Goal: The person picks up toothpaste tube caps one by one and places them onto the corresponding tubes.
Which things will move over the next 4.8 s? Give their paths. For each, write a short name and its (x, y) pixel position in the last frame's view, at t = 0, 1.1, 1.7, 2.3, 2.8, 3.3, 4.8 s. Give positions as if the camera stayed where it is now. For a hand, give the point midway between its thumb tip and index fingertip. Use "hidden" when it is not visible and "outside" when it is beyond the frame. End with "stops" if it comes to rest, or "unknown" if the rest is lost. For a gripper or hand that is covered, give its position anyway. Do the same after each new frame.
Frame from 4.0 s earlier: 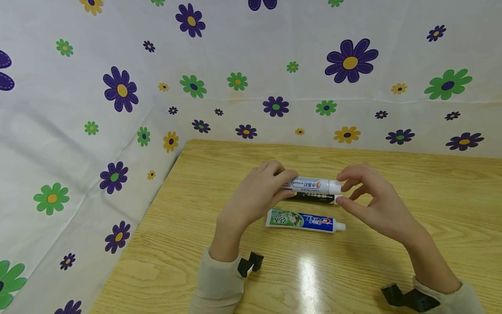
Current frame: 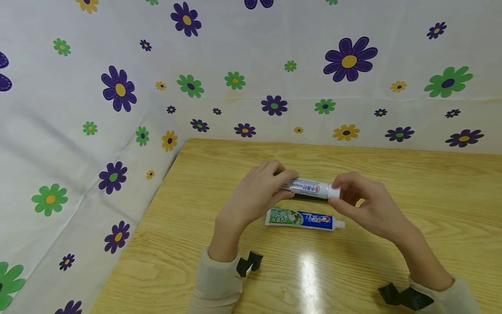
white and green toothpaste tube: (298, 186) (302, 187) (305, 185) (306, 179) (308, 179) (309, 176) (306, 174)
white toothpaste cap: (334, 192) (340, 191) (348, 187) (350, 180) (349, 177) (347, 173) (336, 175)
left hand: (285, 184) (288, 186) (272, 185) (274, 179) (275, 181) (277, 179) (281, 171)
right hand: (319, 194) (324, 189) (334, 186) (334, 179) (332, 175) (333, 167) (326, 173)

